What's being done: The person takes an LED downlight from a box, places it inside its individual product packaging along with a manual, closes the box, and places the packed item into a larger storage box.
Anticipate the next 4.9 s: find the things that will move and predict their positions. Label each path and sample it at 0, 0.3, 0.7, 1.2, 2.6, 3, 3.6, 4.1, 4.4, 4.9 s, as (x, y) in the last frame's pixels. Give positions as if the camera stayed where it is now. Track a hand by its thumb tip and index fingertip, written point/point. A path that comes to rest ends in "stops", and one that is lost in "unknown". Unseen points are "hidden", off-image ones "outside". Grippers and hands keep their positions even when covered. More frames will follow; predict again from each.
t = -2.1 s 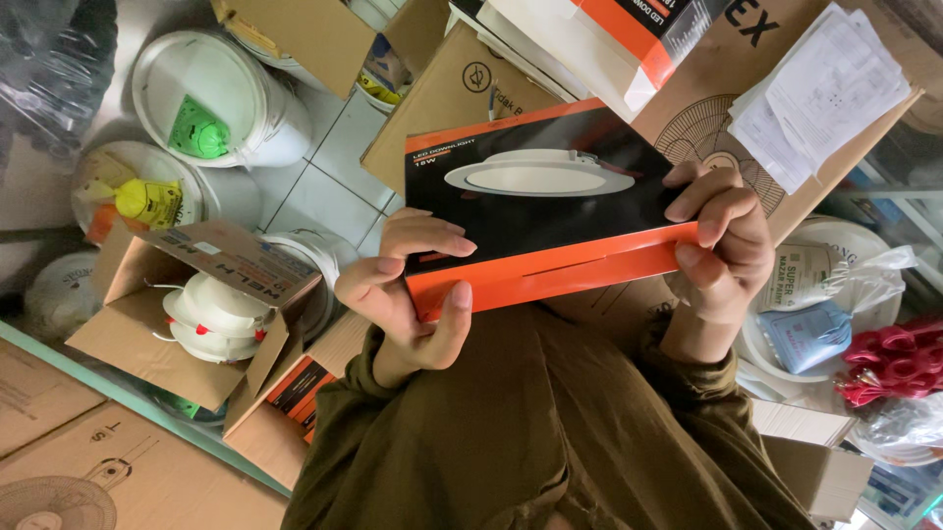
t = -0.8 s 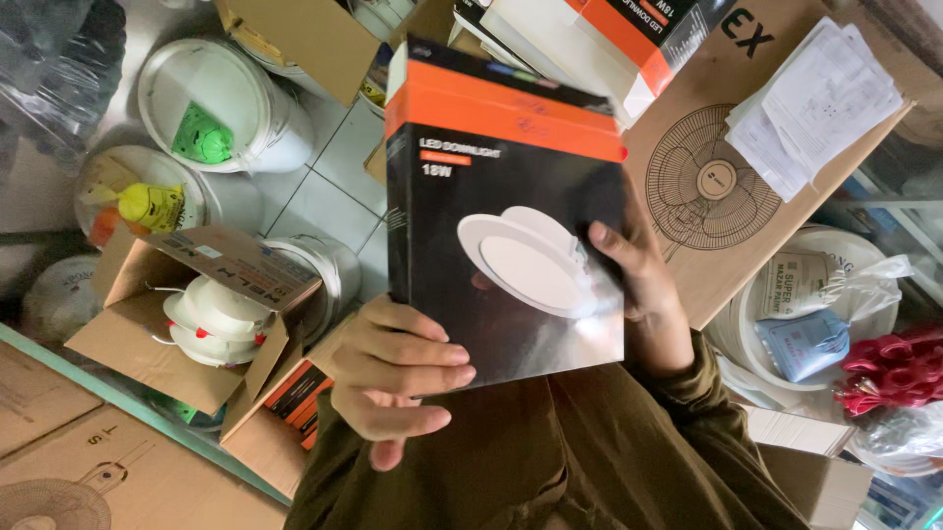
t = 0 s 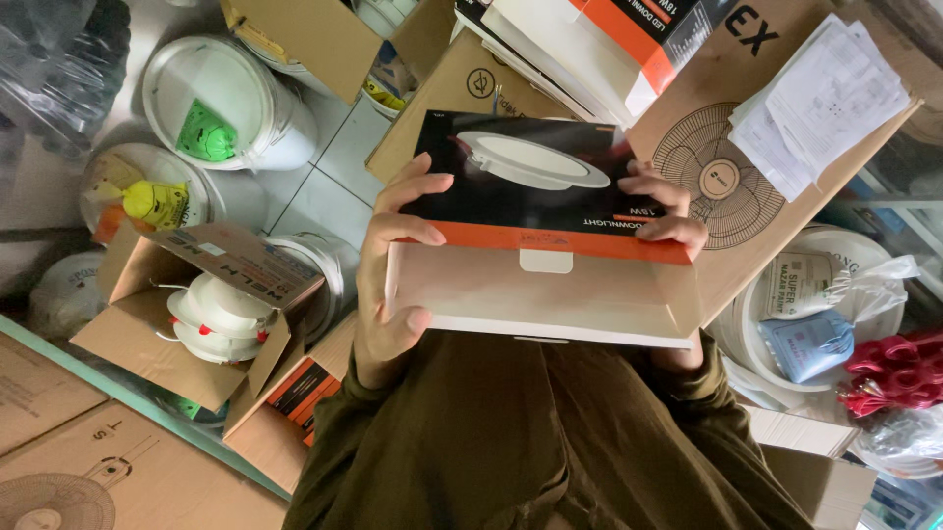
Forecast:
black and orange LED downlight box: (538, 228) (527, 242) (537, 236) (504, 228) (425, 200) (504, 224) (548, 214) (534, 213) (540, 226) (523, 259)
round white LED downlight: hidden (563, 141) (563, 141) (563, 141) (717, 231) (668, 222) (586, 208) (530, 199) (505, 208) (518, 283)
left hand: (424, 316)/(432, 237) (404, 315)/(414, 257) (388, 270)/(386, 228) (405, 290)/(342, 148) (353, 306)/(317, 285) (467, 260)/(415, 189) (519, 210)/(446, 110) (491, 241)/(425, 130) (480, 263)/(426, 154) (476, 291)/(444, 238)
right hand: (636, 259)/(647, 229) (724, 350)/(615, 234) (708, 330)/(627, 203) (647, 275)/(620, 241) (781, 272)/(838, 227) unknown

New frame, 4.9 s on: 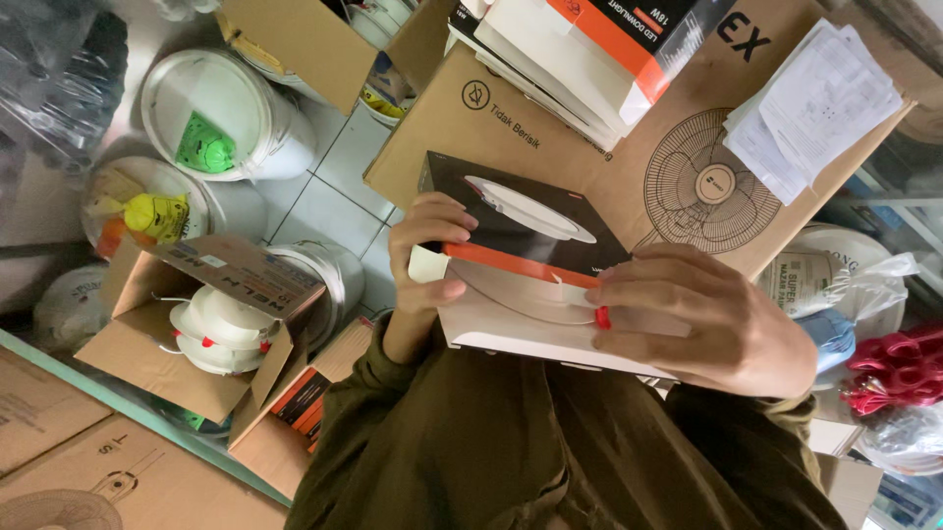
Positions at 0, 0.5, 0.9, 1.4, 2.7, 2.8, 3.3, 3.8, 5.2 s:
black and orange LED downlight box: (528, 268) (554, 249) (582, 278) (573, 241) (596, 265) (596, 265) (594, 266) (592, 258) (610, 273)
round white LED downlight: (523, 294) (514, 263) (541, 290) (556, 219) (556, 218) (557, 215) (555, 214) (571, 220) (578, 253)
white paper manual sheet: (827, 100) (827, 100) (827, 100) (902, 117) (775, 235) (747, 239) (648, 242) (609, 248) hidden
left hand: (480, 299)/(448, 247) (477, 318)/(437, 257) (495, 337)/(460, 261) (485, 249)/(463, 223) (524, 276)/(519, 275) (525, 277)/(520, 275) (522, 277)/(518, 270) (521, 279)/(517, 269) (505, 327)/(521, 261)
right hand: (608, 356)/(595, 329) (688, 238)/(700, 218) (744, 186)/(764, 166) (818, 210)/(823, 206) (782, 268)/(784, 274) (773, 279)/(774, 285) (716, 262)/(725, 246) (659, 284)/(656, 267) (809, 311)/(742, 257)

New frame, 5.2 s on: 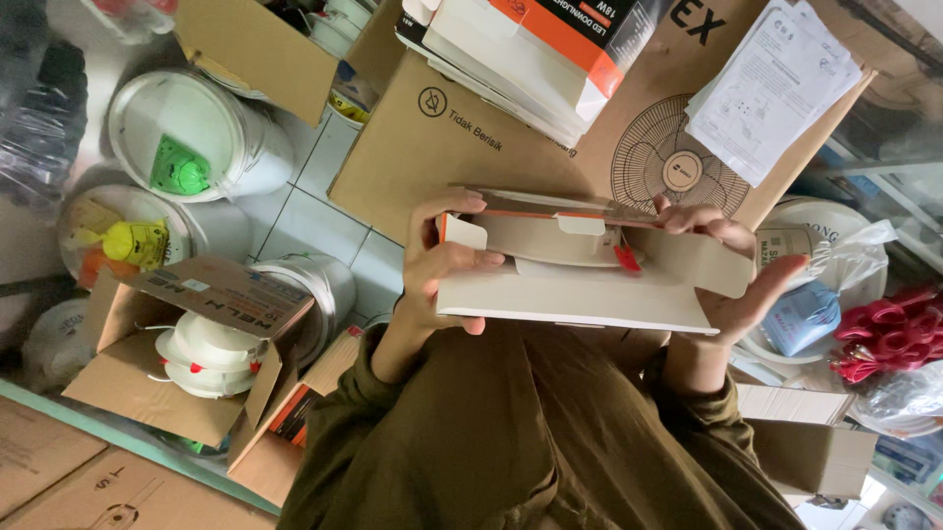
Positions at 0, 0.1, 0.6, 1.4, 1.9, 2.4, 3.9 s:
black and orange LED downlight box: (582, 259) (576, 256) (578, 237) (567, 234) (566, 245) (558, 270) (534, 260)
left hand: (483, 327)/(494, 257) (483, 308)/(489, 259) (482, 243)/(464, 205) (473, 233)/(450, 206) (479, 236)/(459, 214) (478, 238)/(471, 216) (467, 278)/(454, 269)
right hand: (784, 274)/(712, 227) (725, 264)/(696, 224) (708, 264)/(707, 207) (669, 220)/(691, 218) (651, 263)/(646, 220) (579, 257)/(595, 264) (566, 306)/(576, 230)

